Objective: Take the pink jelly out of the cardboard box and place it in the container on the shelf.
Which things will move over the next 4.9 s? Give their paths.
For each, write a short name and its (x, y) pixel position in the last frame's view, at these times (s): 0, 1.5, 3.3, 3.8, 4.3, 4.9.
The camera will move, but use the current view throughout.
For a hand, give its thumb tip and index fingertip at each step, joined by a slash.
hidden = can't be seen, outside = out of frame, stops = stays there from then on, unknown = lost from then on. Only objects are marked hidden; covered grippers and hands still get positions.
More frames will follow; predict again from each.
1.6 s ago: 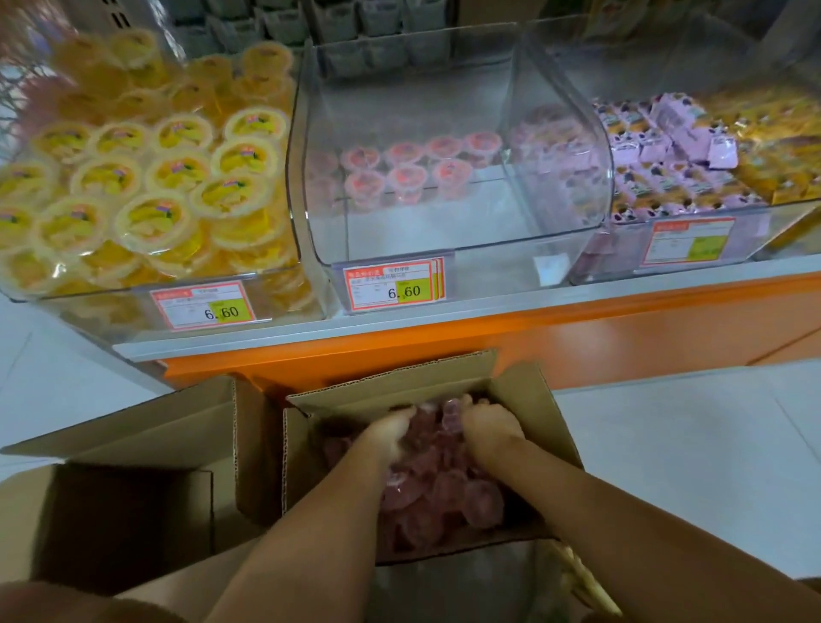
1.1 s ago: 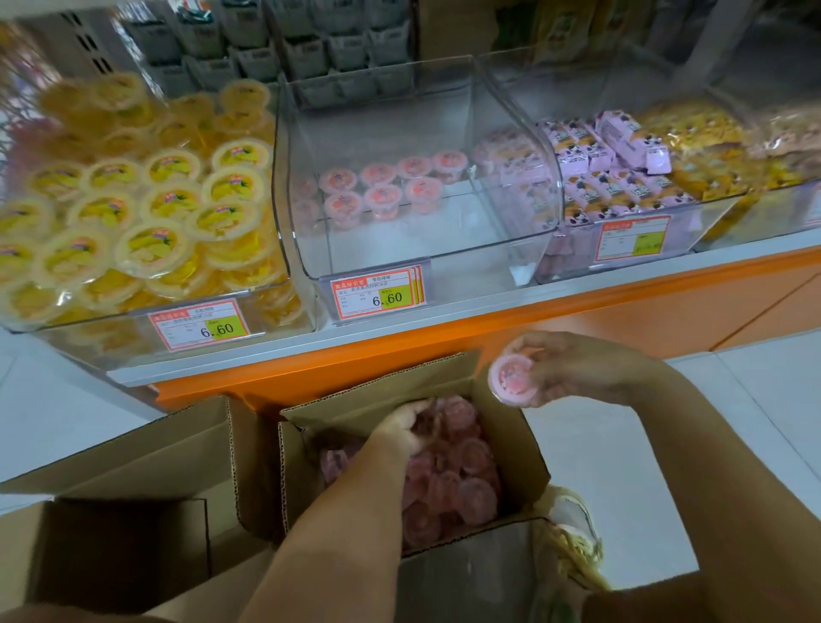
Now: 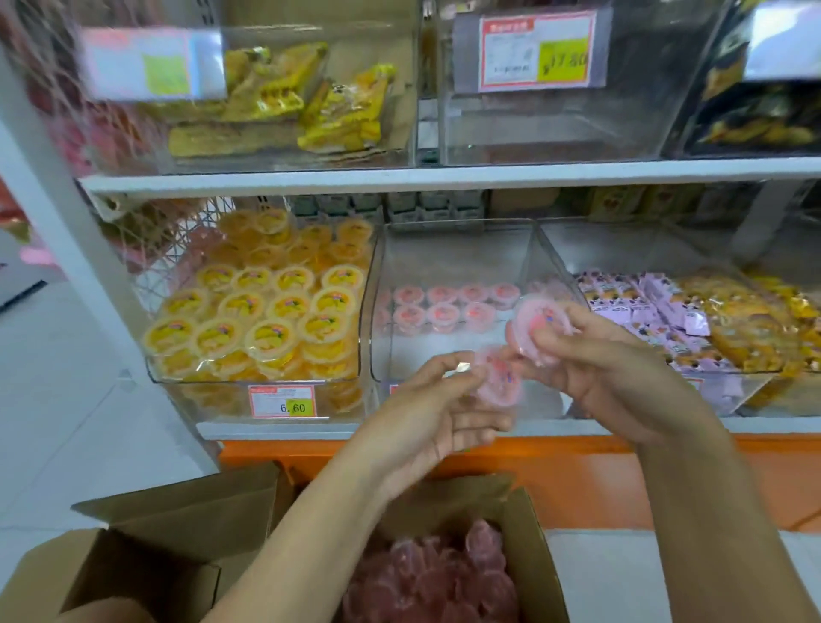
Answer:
pink jelly cup: (539, 328) (456, 343) (445, 345) stops
pink jelly cup: (496, 380) hidden hidden hidden (406, 337) (406, 337)
left hand: (486, 366)/(487, 364) (428, 342)/(428, 342) unknown
right hand: (536, 336)/(511, 318) (478, 344)/(478, 344) (460, 341)/(468, 337) (480, 320)/(489, 324) (480, 549)/(472, 545) (484, 542)/(480, 545)

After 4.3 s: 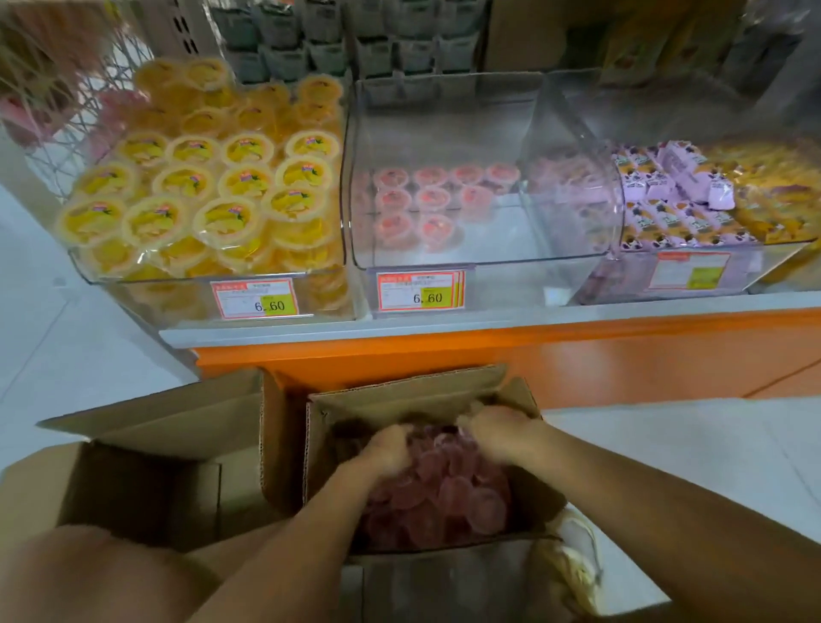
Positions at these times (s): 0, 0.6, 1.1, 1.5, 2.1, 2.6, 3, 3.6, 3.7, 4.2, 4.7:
pink jelly cup: hidden hidden (452, 369) (460, 194) (450, 259) (462, 264) (464, 264) (480, 252) (483, 246) (487, 228) (477, 227)
pink jelly cup: hidden hidden (520, 325) (536, 207) (522, 238) (515, 253) (535, 248) (524, 235) (517, 225) (510, 207) (512, 205)
left hand: (429, 453)/(427, 446) (439, 445)/(439, 434) (440, 370)/(460, 371) (468, 209)/(483, 211) (436, 264)/(436, 264) (452, 275)/(447, 272) (449, 270)/(452, 274) (456, 264)/(467, 268) (463, 263)/(473, 265) (475, 250)/(493, 252) (472, 256)/(482, 261)
right hand: (475, 435)/(466, 432) (478, 428)/(474, 431) (560, 331)/(502, 300) (544, 202)/(531, 198) (491, 256)/(507, 231) (519, 234)/(501, 219) (530, 242)/(539, 219) (523, 256)/(526, 230) (512, 237)/(519, 213) (517, 219)/(512, 193) (489, 221)/(505, 214)

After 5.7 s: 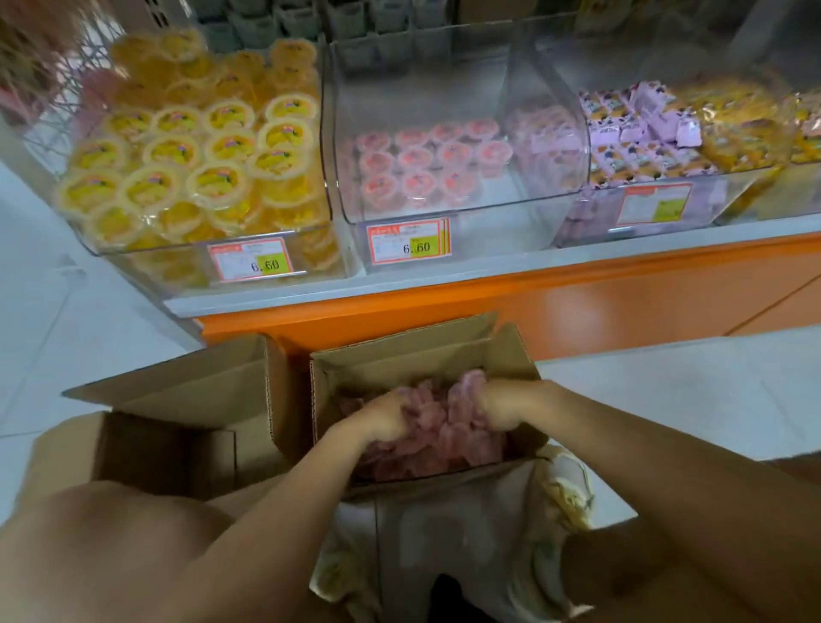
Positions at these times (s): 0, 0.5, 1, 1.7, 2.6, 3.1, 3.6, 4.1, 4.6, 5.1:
pink jelly cup: hidden hidden (426, 414) (404, 361) (432, 220) (432, 220) (430, 219) (438, 211) (408, 216) (383, 217)
pink jelly cup: hidden hidden hidden (447, 367) (488, 212) (502, 210) (509, 189) (505, 183) (501, 176) (501, 176)
left hand: (415, 430)/(423, 415) (454, 431)/(433, 405) (406, 429)/(407, 430) (387, 366)/(387, 368) (428, 211)/(416, 214) (410, 222)/(400, 220) (408, 218)/(402, 216) (411, 211)/(417, 216) (368, 175)/(391, 171) (340, 239)/(398, 192)
right hand: (477, 419)/(471, 416) (479, 450)/(472, 427) (464, 437)/(468, 418) (450, 384)/(440, 380) (504, 196)/(485, 191) (476, 210)/(502, 185) (496, 199)/(500, 174) (450, 223)/(468, 233) (415, 219)/(421, 218) (405, 216)/(405, 217)

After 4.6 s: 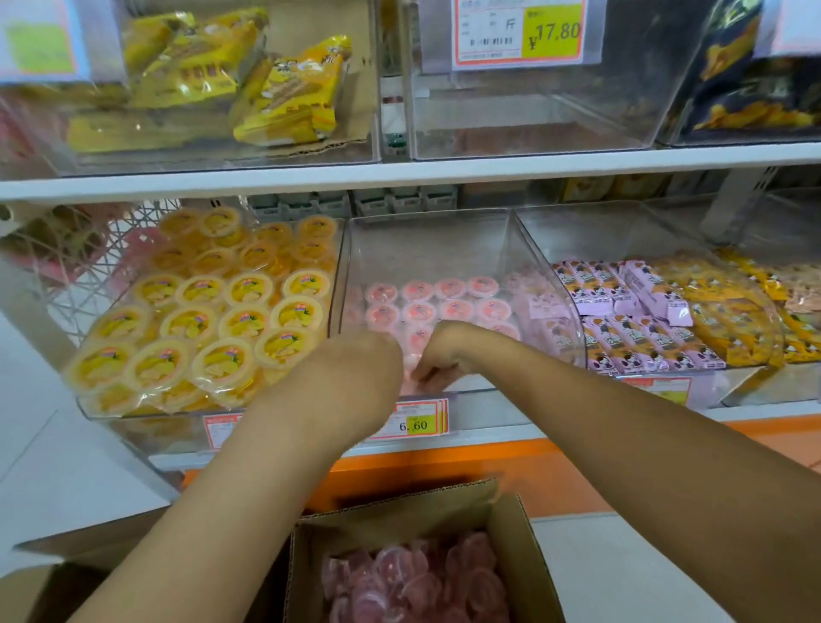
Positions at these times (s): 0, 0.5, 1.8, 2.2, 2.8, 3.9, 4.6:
pink jelly cup: (409, 378) (385, 375) stops
pink jelly cup: hidden hidden hidden (480, 563) (496, 392) (452, 367) (426, 370)
pink jelly cup: hidden hidden hidden hidden (417, 471) (402, 324) (452, 322)
left hand: (370, 360)/(393, 349) (336, 427)/(398, 374) (418, 582)/(416, 580) (409, 582)/(405, 582) (386, 459)/(378, 459) (371, 313)/(374, 308) (425, 341)/(434, 341)
right hand: (416, 378)/(422, 381) (407, 376)/(407, 372) unknown

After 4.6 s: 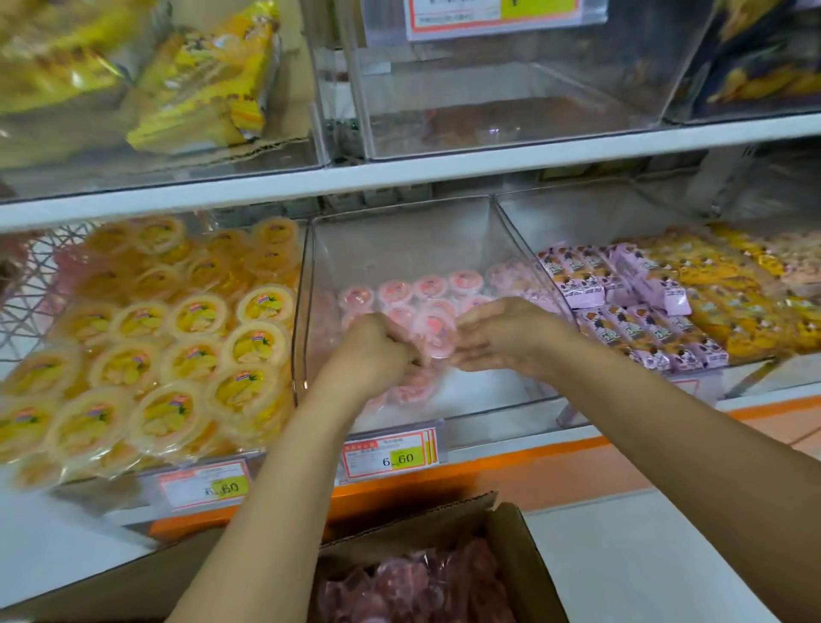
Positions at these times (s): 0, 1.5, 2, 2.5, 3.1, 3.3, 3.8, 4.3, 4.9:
pink jelly cup: (435, 334) (457, 382) stops
pink jelly cup: hidden hidden hidden (432, 567) (486, 348) (507, 366) stops
pink jelly cup: hidden hidden hidden (377, 605) (388, 385) (390, 364) (398, 368) (402, 365) (391, 329)
left hand: (406, 356)/(416, 357) (372, 608)/(382, 588) outside/(404, 621) (378, 606)/(379, 622) (388, 393)/(394, 406) (382, 371)/(390, 374) (391, 372)/(401, 378) (395, 369)/(397, 364) (406, 343)/(383, 329)
right hand: (449, 344)/(455, 334) (475, 583)/(483, 602) (461, 568)/(462, 547) (448, 592)/(420, 557) (486, 352)/(476, 336) (497, 363)/(484, 339) (502, 353)/(507, 340) (518, 390)/(508, 361) (403, 341)/(413, 325)

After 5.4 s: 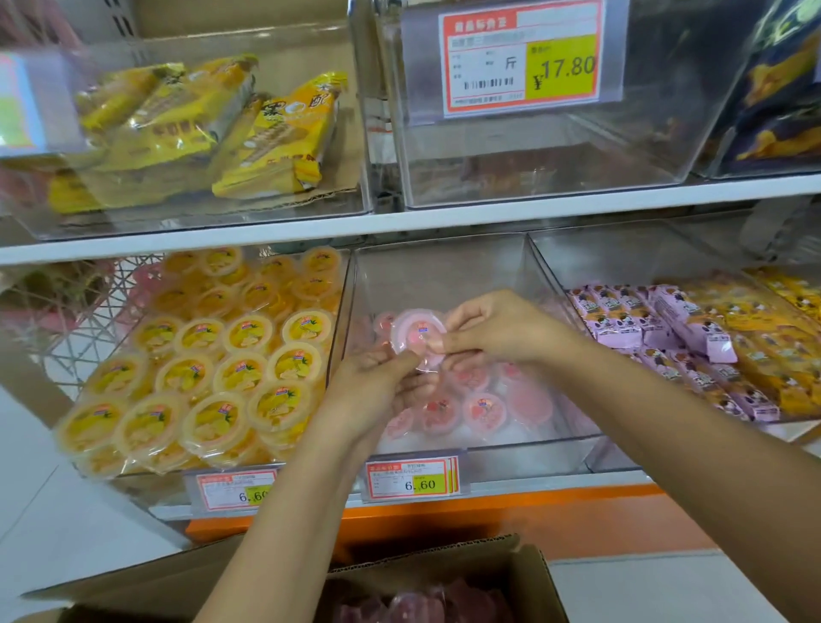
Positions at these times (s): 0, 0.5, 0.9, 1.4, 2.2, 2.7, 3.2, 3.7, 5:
pink jelly cup: (418, 337) (396, 437) (395, 441) hidden hidden hidden hidden hidden hidden
pink jelly cup: hidden hidden hidden hidden hidden outside (517, 400) (444, 427) (470, 449)
pink jelly cup: hidden hidden hidden hidden hidden outside (407, 466) (377, 439) (382, 433)
left hand: (425, 344)/(434, 358) (379, 451)/(390, 440) (390, 452)/(394, 425) (409, 473)/(398, 440) outside outside (446, 524)/(418, 422) (413, 458)/(399, 434) (414, 462)/(388, 395)
right hand: (429, 349)/(440, 341) (414, 438)/(415, 437) (413, 446)/(420, 443) (428, 409)/(452, 418) outside/(451, 606) outside (516, 401)/(497, 383) (455, 425)/(458, 418) (454, 431)/(484, 448)

